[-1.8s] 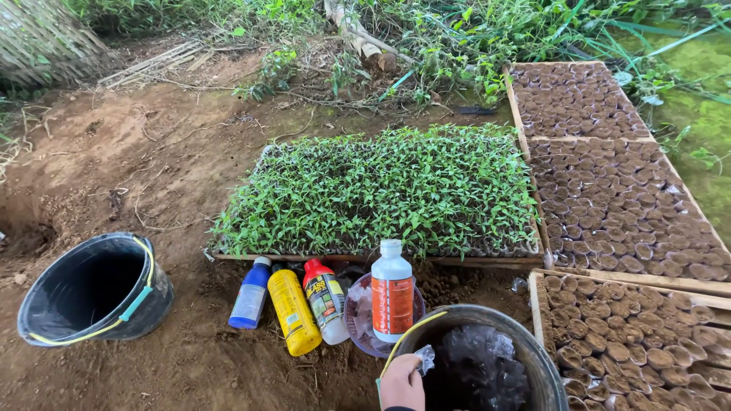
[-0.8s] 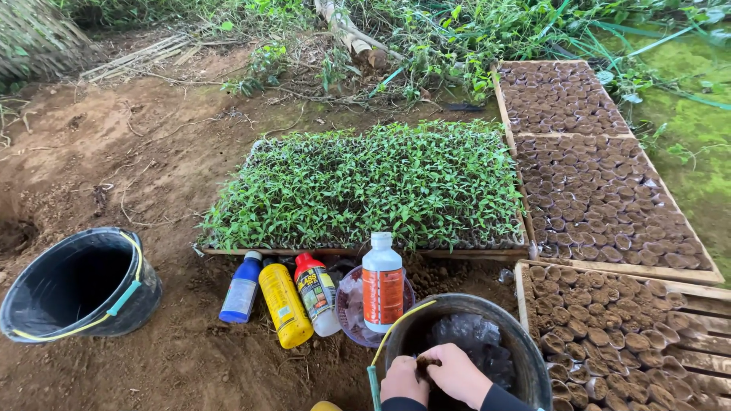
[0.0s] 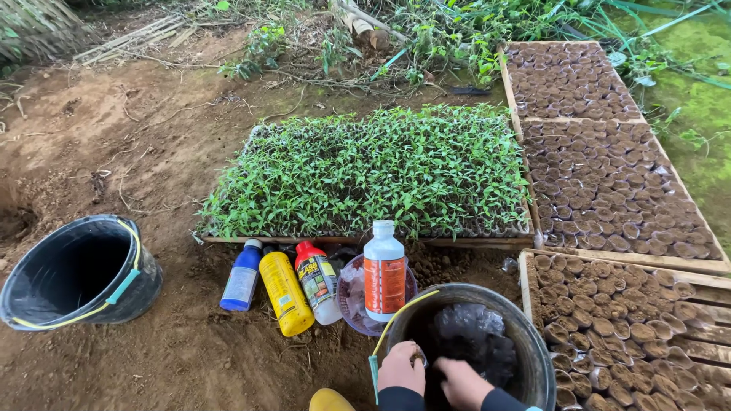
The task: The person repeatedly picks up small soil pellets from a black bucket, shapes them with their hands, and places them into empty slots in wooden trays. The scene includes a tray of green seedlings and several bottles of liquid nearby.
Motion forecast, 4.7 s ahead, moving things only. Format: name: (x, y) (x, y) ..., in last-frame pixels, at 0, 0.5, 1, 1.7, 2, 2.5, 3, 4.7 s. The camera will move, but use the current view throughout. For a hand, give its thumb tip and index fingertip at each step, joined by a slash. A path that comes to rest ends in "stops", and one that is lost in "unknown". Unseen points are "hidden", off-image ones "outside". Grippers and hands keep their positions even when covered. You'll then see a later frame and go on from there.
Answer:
left hand: (415, 360)/(419, 350) (419, 359)/(424, 343) (415, 364)/(419, 344) (412, 355)/(415, 340) (408, 352)/(413, 336) (414, 353)/(416, 334) (421, 355)/(424, 336) (410, 352)/(409, 332)
right hand: (444, 379)/(434, 367) (455, 410)/(445, 410) (434, 361)/(414, 353) (447, 337)/(421, 327) (437, 384)/(420, 364) (452, 404)/(451, 407) (455, 351)/(443, 351) (444, 409)/(437, 408)

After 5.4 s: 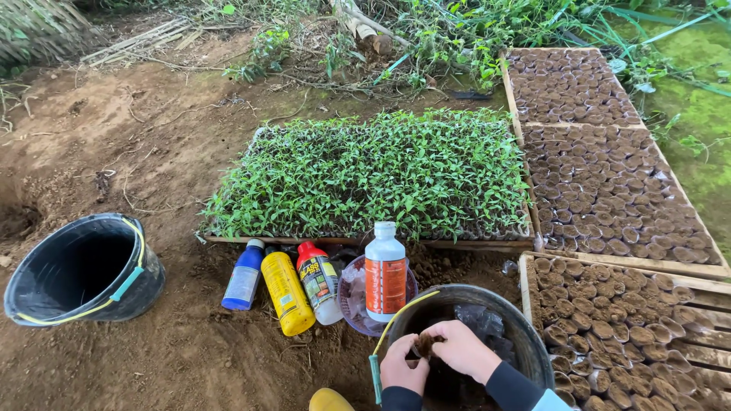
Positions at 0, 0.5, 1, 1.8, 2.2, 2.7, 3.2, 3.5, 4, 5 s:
small clear plastic seedling bag: (419, 349) (418, 348) (422, 342) (418, 345) (409, 344) (409, 343) (411, 345) (407, 343) (398, 338) (413, 343)
left hand: (421, 359)/(418, 337) (422, 356)/(418, 336) (414, 351)/(417, 323) (427, 351)/(421, 335) (420, 347)/(414, 333) (419, 349)/(413, 332) (422, 349)/(414, 331) (423, 346)/(411, 333) (411, 341)/(401, 327) (425, 350)/(414, 334)
right hand: (434, 351)/(415, 350) (434, 338)/(425, 322) (435, 343)/(434, 325) (459, 381)/(458, 382) (436, 362)/(441, 365) (439, 337)/(438, 339) (468, 329)/(466, 328) (472, 334)/(452, 315) (464, 312)/(458, 304) (442, 398)/(435, 398)

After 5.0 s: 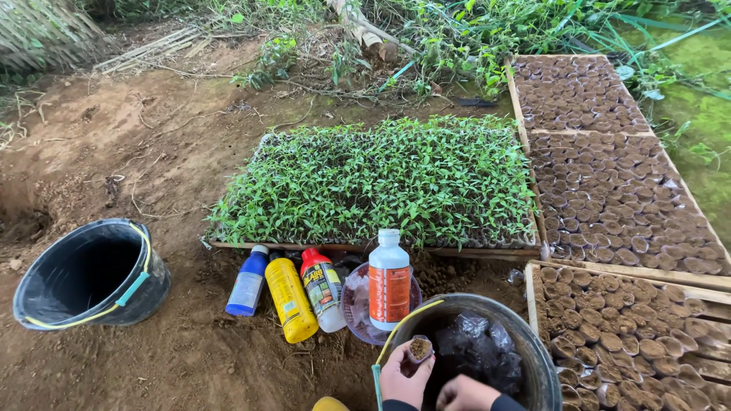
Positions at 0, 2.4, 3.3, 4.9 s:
right hand: (450, 407)/(442, 407) outside (435, 311)/(430, 312) (430, 337)/(427, 320)

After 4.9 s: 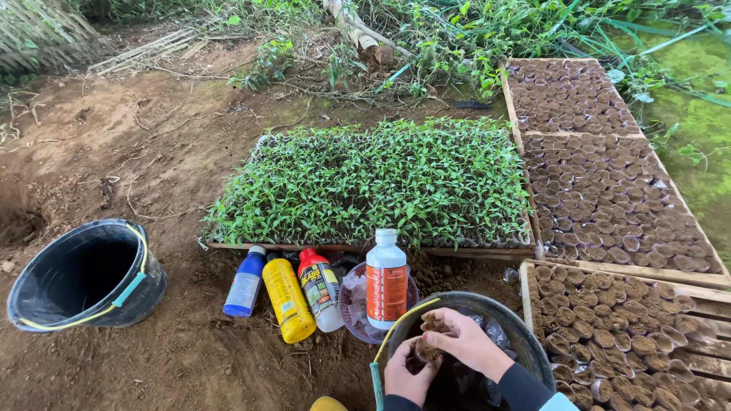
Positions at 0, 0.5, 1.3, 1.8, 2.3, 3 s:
small clear plastic seedling bag: (425, 352) (407, 341) (406, 342) (415, 349) (418, 348) (424, 349)
left hand: (439, 357)/(428, 340) (422, 346)/(410, 328) (424, 345)/(410, 330) (430, 351)/(419, 334) (434, 349)/(425, 333) (439, 353)/(426, 334)
right hand: (424, 337)/(422, 320) (419, 366)/(413, 349) (438, 368)/(431, 364) (431, 342)/(415, 344) (414, 339)/(415, 316) (422, 329)/(424, 317)

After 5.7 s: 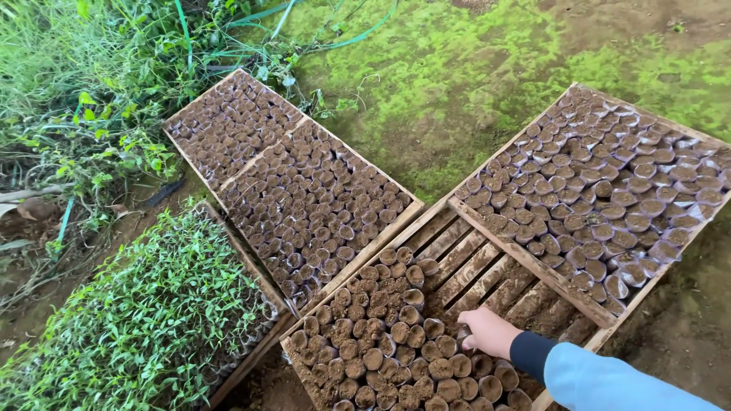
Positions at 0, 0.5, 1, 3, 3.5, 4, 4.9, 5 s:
small clear plastic seedling bag: (466, 335) (452, 316) hidden hidden hidden hidden hidden hidden
right hand: (464, 346)/(460, 328) (461, 319)/(451, 304) outside unknown

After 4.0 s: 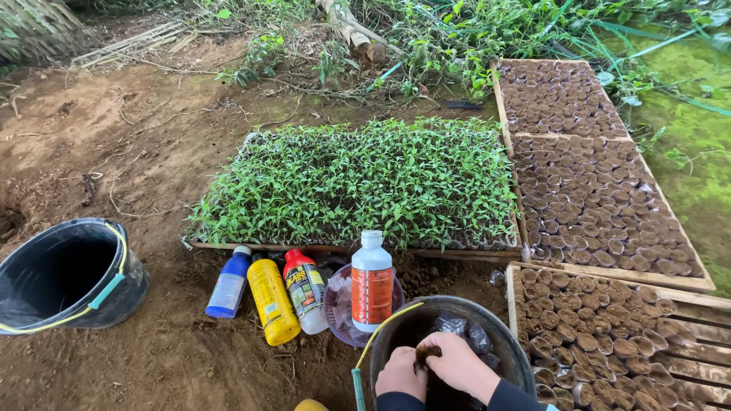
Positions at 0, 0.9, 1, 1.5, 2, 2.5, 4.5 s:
small clear plastic seedling bag: (419, 361) (428, 367) (429, 368) (426, 370) (423, 361) (424, 352) (403, 343)
left hand: (421, 367)/(419, 360) (425, 372)/(427, 362) (426, 374)/(428, 362) (424, 379)/(429, 362) (421, 362)/(427, 354) (420, 358)/(423, 346) (403, 349)/(398, 332)
right hand: (433, 359)/(417, 355) outside outside (441, 362)/(425, 368) (447, 349)/(427, 348) outside/(440, 410) unknown

